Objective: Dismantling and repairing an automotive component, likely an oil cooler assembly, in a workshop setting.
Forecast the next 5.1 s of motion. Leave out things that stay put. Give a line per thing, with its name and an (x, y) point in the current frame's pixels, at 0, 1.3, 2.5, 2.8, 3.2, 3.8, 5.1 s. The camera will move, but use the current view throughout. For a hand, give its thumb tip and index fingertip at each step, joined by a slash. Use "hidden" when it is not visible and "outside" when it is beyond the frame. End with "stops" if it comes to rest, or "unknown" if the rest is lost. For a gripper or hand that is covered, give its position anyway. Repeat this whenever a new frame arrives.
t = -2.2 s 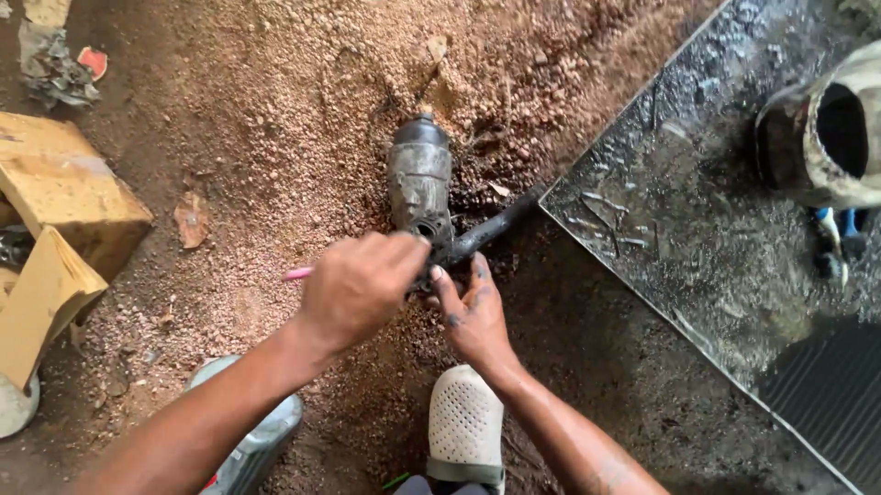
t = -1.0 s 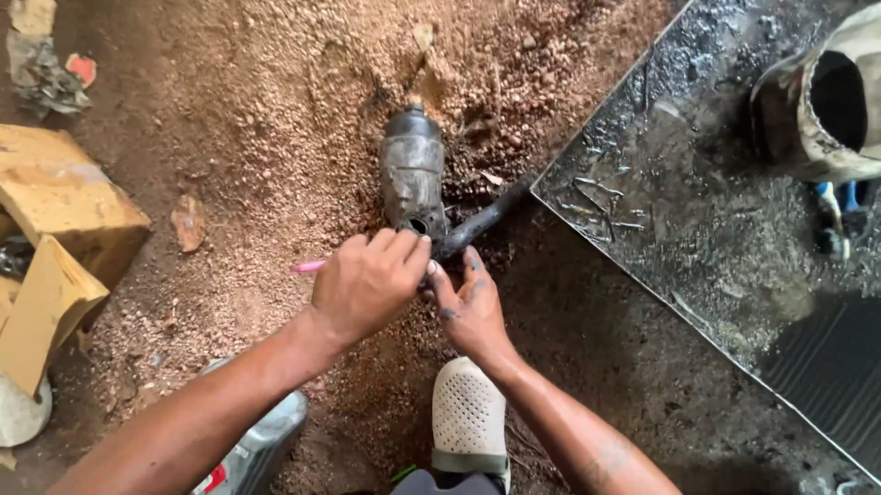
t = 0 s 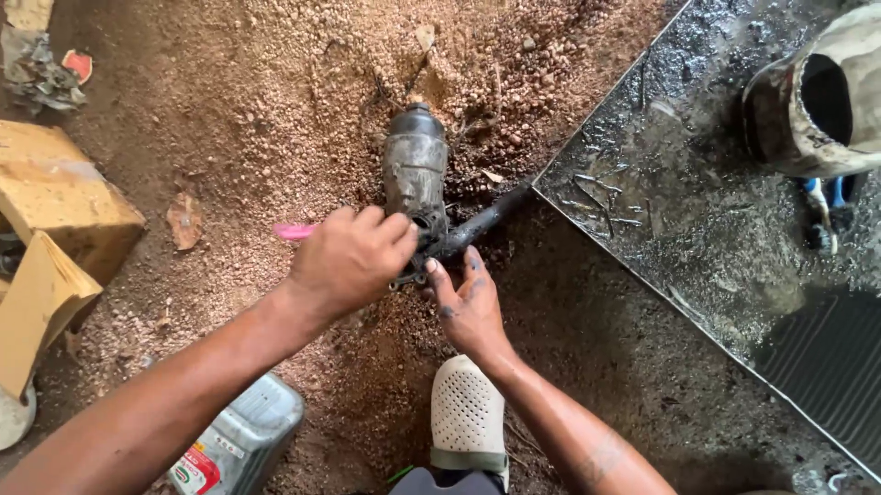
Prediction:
metal oil cooler and filter housing with black hose: (417, 199) (410, 207) (410, 180) (416, 192) (416, 210) (415, 214) (405, 209)
pink-handled knife: (303, 232) (325, 311) (355, 211) (309, 200) (296, 261) (295, 325) hidden
left hand: (396, 240)/(391, 237) (416, 276)/(418, 246) (421, 247)/(415, 232) (407, 226)/(403, 224) (389, 272)/(401, 260) (380, 304)/(413, 294) (429, 298)/(376, 217)
right hand: (432, 263)/(465, 244) (432, 269)/(437, 257) (430, 274)/(437, 260) (426, 272)/(440, 263) (441, 272)/(439, 261) (444, 275)/(436, 267) (476, 272)/(473, 265)

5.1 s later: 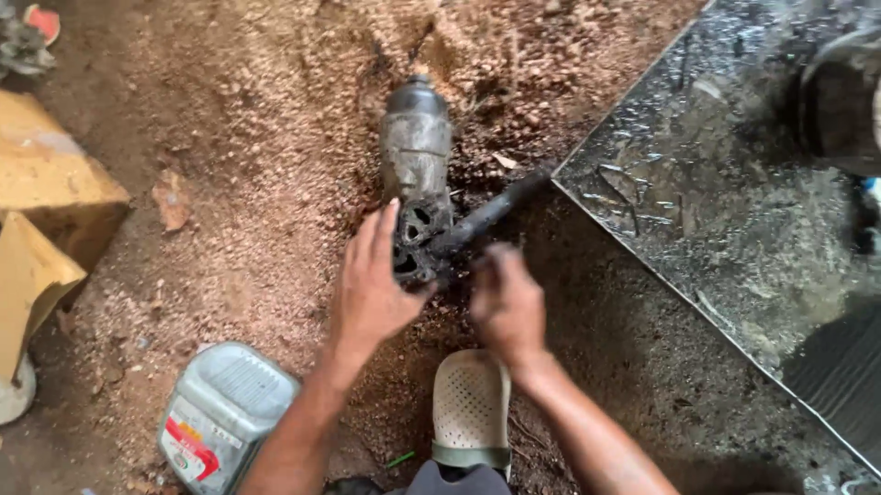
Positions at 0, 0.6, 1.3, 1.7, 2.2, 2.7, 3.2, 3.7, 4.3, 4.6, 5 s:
pink-handled knife: hidden (492, 250) (498, 307) (499, 293) (499, 275) (546, 282) (516, 293) (506, 301) (493, 285) stops
left hand: (441, 285)/(385, 199) (406, 261)/(401, 209) (423, 290)/(440, 234) (422, 283)/(442, 229) (431, 288)/(424, 222) stops
right hand: (492, 258)/(488, 250) (492, 267)/(492, 252) (519, 332)/(529, 304) (535, 285)/(550, 256) (511, 297)/(506, 293) (579, 314)/(573, 297) (532, 322)/(533, 295) (526, 316)/(525, 310) (502, 302)/(504, 278) (516, 314)/(507, 264) (524, 298)/(505, 264)

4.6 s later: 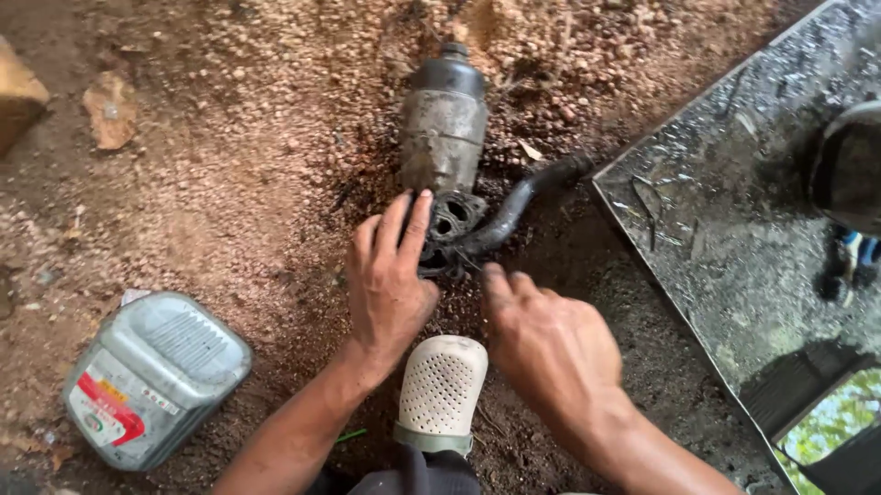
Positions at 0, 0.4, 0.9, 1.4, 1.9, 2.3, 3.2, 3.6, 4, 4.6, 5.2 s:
metal oil cooler and filter housing with black hose: (440, 173) (438, 172) (445, 182) (447, 172) (439, 166) (435, 176) (483, 177) stops
pink-handled knife: (479, 269) (476, 269) (461, 293) (472, 268) (493, 218) (523, 224) (528, 270) (525, 274) (521, 276) (533, 264) (562, 262)
left hand: (405, 269)/(417, 194) (403, 263)/(414, 197) (414, 260)/(410, 197) (408, 279)/(407, 199) (408, 271)/(405, 196) (413, 270)/(405, 193) (414, 181)/(408, 177) (435, 185)/(444, 160) (437, 186)/(462, 176) (377, 168)/(400, 152) (447, 192)/(467, 180)
right hand: (507, 304)/(496, 251) (515, 288)/(493, 251) (503, 316)/(475, 289) (492, 279)/(492, 268) (505, 248)/(506, 237) (538, 239)/(547, 238) (533, 284)/(537, 280) (531, 290)/(535, 290) (527, 291)/(532, 288) (542, 283)/(546, 283) (566, 276)/(573, 271)

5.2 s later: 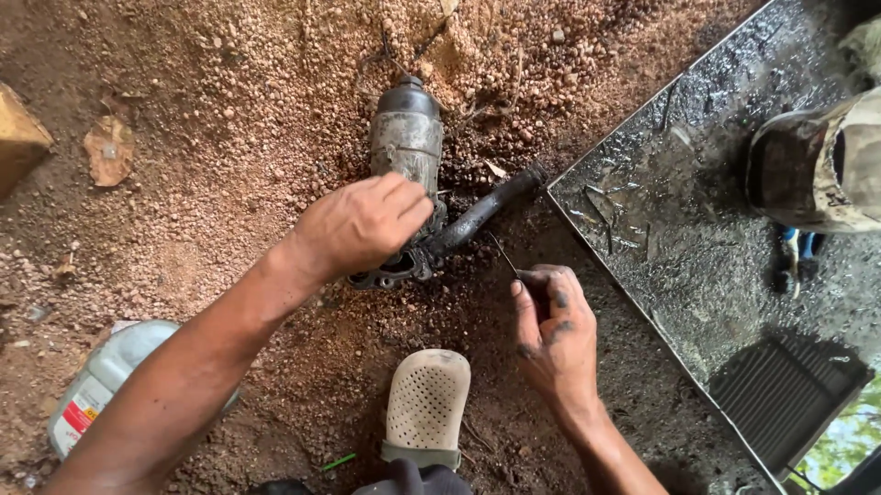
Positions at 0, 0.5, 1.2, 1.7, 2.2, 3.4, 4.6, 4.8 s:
pink-handled knife: (515, 272) (512, 272) (499, 278) (501, 278) (495, 278) (490, 280) stops
left hand: (409, 214)/(425, 202) (271, 155)/(276, 152) (382, 216)/(410, 211) (241, 149)/(245, 111) (372, 223)/(380, 218) (393, 215)/(388, 210) (389, 210)/(412, 200) (389, 217)/(404, 203)
right hand: (518, 285)/(526, 281) (517, 284)/(521, 281) (506, 291)/(507, 290) (505, 290)/(509, 291) (502, 293)/(504, 293) stops

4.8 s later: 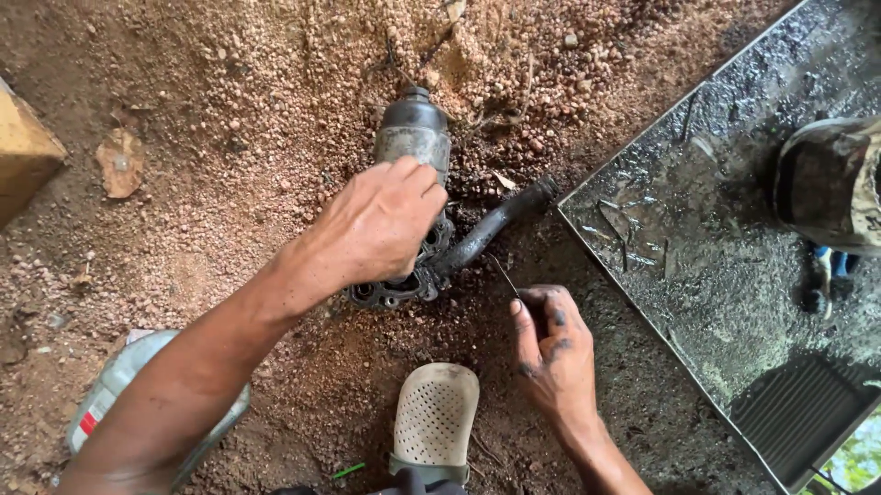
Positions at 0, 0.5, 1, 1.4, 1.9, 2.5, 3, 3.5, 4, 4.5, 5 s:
metal oil cooler and filter housing with black hose: (416, 154) (416, 154) (416, 154) (417, 199) (397, 223) (439, 282) (416, 260) (416, 268) (408, 271) (412, 262) (416, 268)
pink-handled knife: (515, 292) (513, 289) (515, 291) (519, 287) (527, 282) (518, 287) (502, 282) (456, 311) (468, 291) (442, 308) (459, 290)
left hand: (408, 219)/(425, 204) (386, 143)/(380, 109) (449, 267)/(454, 247) (471, 284)/(390, 181) (327, 269)/(345, 209) (347, 273)/(389, 263) (327, 255)/(403, 242) (333, 271)/(419, 268) (335, 274)/(420, 271) (337, 274)/(416, 276) (342, 275)/(426, 268)
right hand: (519, 303)/(522, 300) (517, 304)/(520, 304) (519, 303)/(523, 301) (521, 306)/(522, 301) (533, 304)/(538, 284) (520, 308)/(519, 301) (510, 300)/(517, 289) (464, 313)/(465, 307) (473, 317)/(464, 313) (450, 328)/(448, 313) (466, 312)/(465, 303)

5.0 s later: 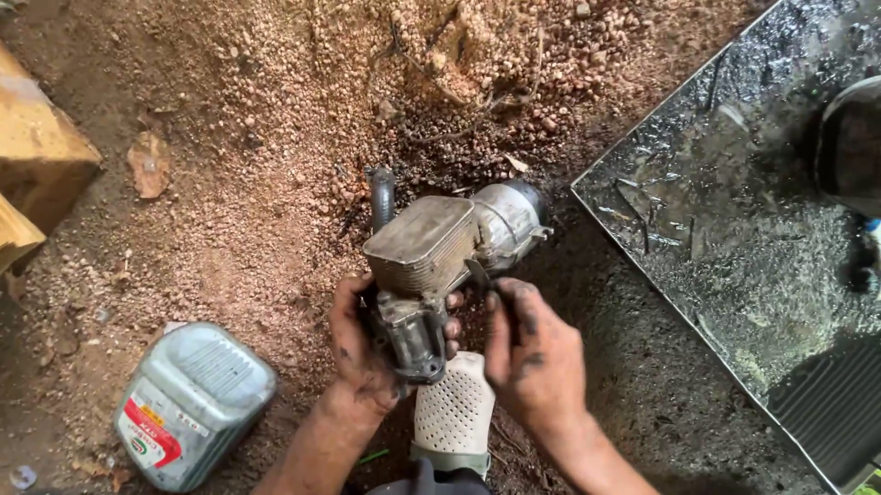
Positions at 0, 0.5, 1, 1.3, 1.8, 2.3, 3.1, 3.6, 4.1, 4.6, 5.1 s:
metal oil cooler and filter housing with black hose: (440, 261) (438, 260) (445, 264) (443, 274) (431, 267) (429, 254) (439, 258) (436, 265) (427, 289) (402, 296) (410, 311)
pink-handled knife: (486, 283) (459, 306) (505, 271) (482, 287) (524, 284) (492, 282) (535, 267) (522, 262) (541, 286) (537, 334) (590, 350)
left hand: (365, 272)/(451, 261) (365, 282)/(444, 278) (373, 277)/(449, 271) (370, 280)/(444, 277) (351, 275)/(432, 270) (359, 276)/(422, 274) (371, 285)/(446, 292) (378, 296)/(432, 282) (358, 276)/(430, 274) (322, 284)/(359, 258) (353, 299)/(371, 266)
right hand: (494, 305)/(492, 296) (472, 321)/(458, 313) (505, 301)/(483, 301) (483, 311)/(479, 292) (525, 299)/(520, 290) (497, 303)/(493, 287) (534, 283)/(528, 278) (525, 280)/(521, 270) (550, 299)/(548, 286) (486, 335)/(493, 329) (479, 332)/(471, 298)

